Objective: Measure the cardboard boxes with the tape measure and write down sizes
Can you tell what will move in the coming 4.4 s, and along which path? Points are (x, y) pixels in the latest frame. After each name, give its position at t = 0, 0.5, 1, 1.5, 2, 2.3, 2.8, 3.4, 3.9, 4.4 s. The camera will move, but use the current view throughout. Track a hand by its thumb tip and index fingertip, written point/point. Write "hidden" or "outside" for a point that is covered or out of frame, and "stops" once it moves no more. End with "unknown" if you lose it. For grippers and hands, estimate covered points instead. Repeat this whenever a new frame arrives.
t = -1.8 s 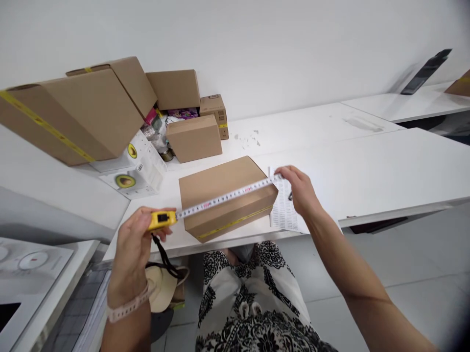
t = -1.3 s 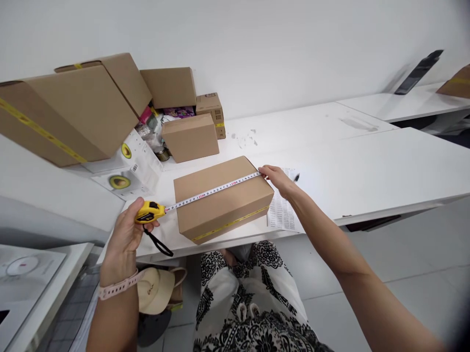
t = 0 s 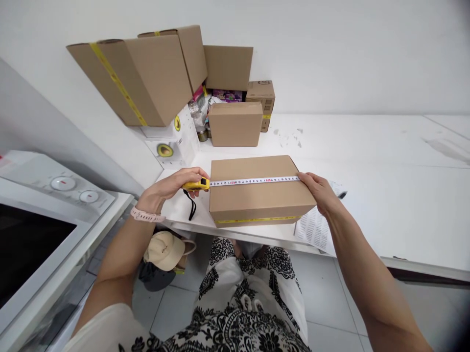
yellow tape measure: (197, 184) (193, 186) (194, 186) (228, 275) (292, 242) (284, 233) (282, 231) (293, 253) (282, 250) (280, 240)
left hand: (204, 178)/(210, 181) (202, 177)/(209, 184) (203, 179)/(210, 185) (236, 287)/(259, 245) (288, 218)/(291, 209) (278, 208)/(284, 202) (276, 210)/(285, 207) (294, 237)/(287, 218) (275, 229)/(271, 211) (274, 223)/(274, 212)
right hand: (296, 173)/(302, 184) (296, 173)/(303, 185) (296, 172)/(303, 185) (296, 147)/(307, 159) (262, 141)/(267, 146) (270, 173)/(272, 182) (269, 195)/(265, 192) (255, 147)/(261, 149) (268, 160)/(263, 159) (252, 157)/(255, 159)

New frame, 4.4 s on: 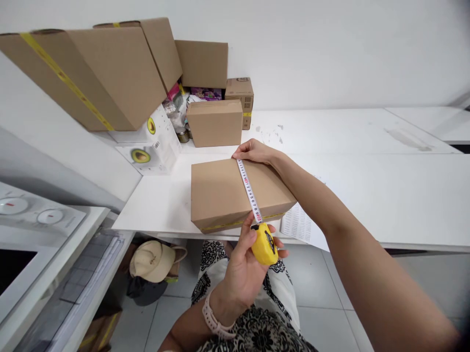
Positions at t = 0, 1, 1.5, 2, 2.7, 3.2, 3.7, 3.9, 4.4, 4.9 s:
cardboard box with yellow tape: (239, 195) (239, 195) (239, 195) (243, 195) (253, 182) stops
yellow tape measure: (264, 244) (262, 249) (216, 277) (186, 263) (183, 232) (245, 209) (245, 206) (241, 212) (238, 209) (241, 216)
left hand: (256, 229)/(257, 215) (257, 230)/(258, 217) (219, 289)/(227, 266) (190, 261)/(184, 244) (181, 210)/(196, 205) (246, 184)/(252, 193) (245, 182)/(254, 192) (240, 189)/(251, 198) (237, 188)/(248, 194) (239, 196)/(245, 195)
right hand: (233, 159)/(237, 160) (235, 155)/(239, 157) (296, 259)/(294, 252) (291, 225)/(294, 208) (311, 175)/(311, 162) (265, 145)/(248, 139) (263, 148)/(250, 148) (260, 148)/(250, 148) (259, 148)/(247, 144) (259, 150)/(246, 148)

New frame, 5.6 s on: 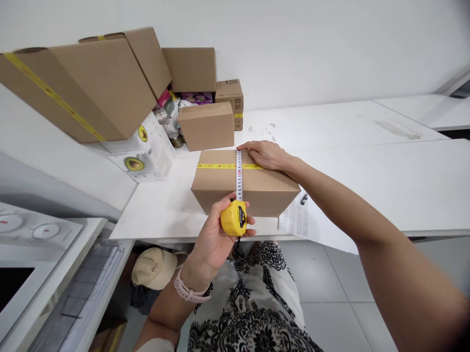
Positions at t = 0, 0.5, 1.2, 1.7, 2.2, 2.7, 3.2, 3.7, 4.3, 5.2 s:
yellow tape measure: (234, 218) (235, 217) (292, 265) (308, 230) (317, 222) stops
black pen: (304, 198) (304, 198) (304, 198) (307, 184) (351, 182) stops
left hand: (231, 197)/(236, 195) (231, 196)/(238, 196) (300, 259)/(306, 241) (320, 228)/(319, 217) (331, 215)/(325, 210) stops
right hand: (248, 150)/(238, 149) (246, 145)/(237, 145) (318, 236)/(310, 231) (320, 183)/(314, 186) (326, 175)/(325, 178) (320, 184)/(326, 189) stops

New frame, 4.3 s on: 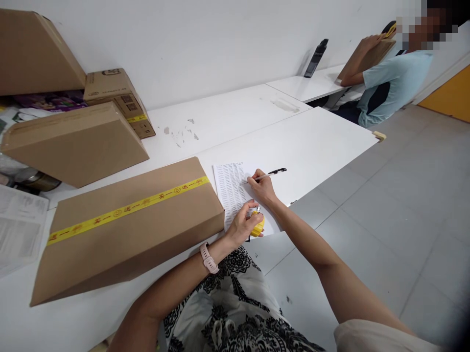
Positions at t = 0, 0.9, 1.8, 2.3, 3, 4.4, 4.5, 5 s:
yellow tape measure: (257, 224) (257, 224) (257, 223) (257, 224) (257, 225) outside outside hidden
black pen: (268, 174) (268, 173) (269, 173) (269, 173) (269, 172) (221, 211) stops
left hand: (262, 214)/(259, 207) (263, 214)/(260, 207) (264, 214)/(260, 207) (264, 214)/(260, 207) (264, 214)/(260, 207) outside/(142, 310) outside/(53, 337) unknown
right hand: (250, 179)/(255, 183) (250, 180)/(256, 182) (251, 179)/(256, 182) (252, 179)/(257, 181) (252, 179)/(257, 182) (228, 274)/(237, 265) (250, 203)/(251, 213) unknown

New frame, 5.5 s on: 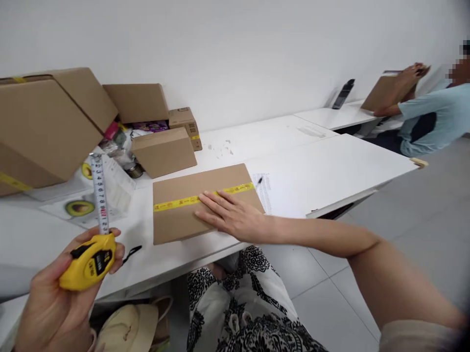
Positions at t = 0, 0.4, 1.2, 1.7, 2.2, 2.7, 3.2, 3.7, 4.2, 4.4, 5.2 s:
yellow tape measure: (139, 251) (129, 250) (128, 214) (126, 212) (125, 217) (125, 219) (126, 219) (126, 220) (121, 218) (122, 267) (212, 303)
right hand: (223, 226)/(196, 214) (234, 238)/(224, 234) (225, 167)/(230, 168) (222, 171)/(223, 170) (221, 173)/(223, 171) (221, 173)/(223, 170) (221, 173)/(223, 170) (221, 172)/(223, 170) (222, 170)/(224, 168) (242, 156)/(242, 153) (227, 180)/(222, 177)

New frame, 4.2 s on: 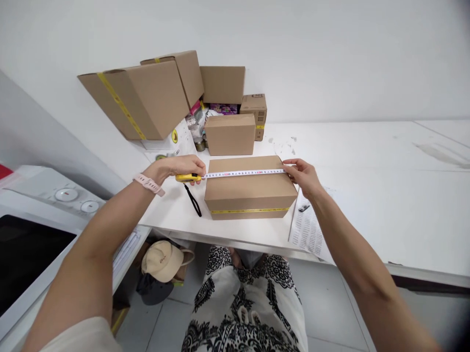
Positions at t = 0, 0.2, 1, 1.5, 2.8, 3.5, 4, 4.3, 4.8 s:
yellow tape measure: (188, 177) (183, 213) (234, 280) (254, 257) (262, 248) (265, 251) (264, 240) (263, 237) (262, 237)
left hand: (204, 180)/(201, 180) (208, 208)/(202, 215) (239, 248)/(236, 255) (260, 230)/(253, 236) (262, 216)/(270, 216) (262, 221)/(257, 207) (262, 213)/(258, 201) stops
right hand: (283, 166)/(285, 164) (323, 157)/(323, 154) (289, 177)/(283, 173) (246, 150)/(242, 136) (245, 158)/(241, 153) (249, 158)/(240, 157) stops

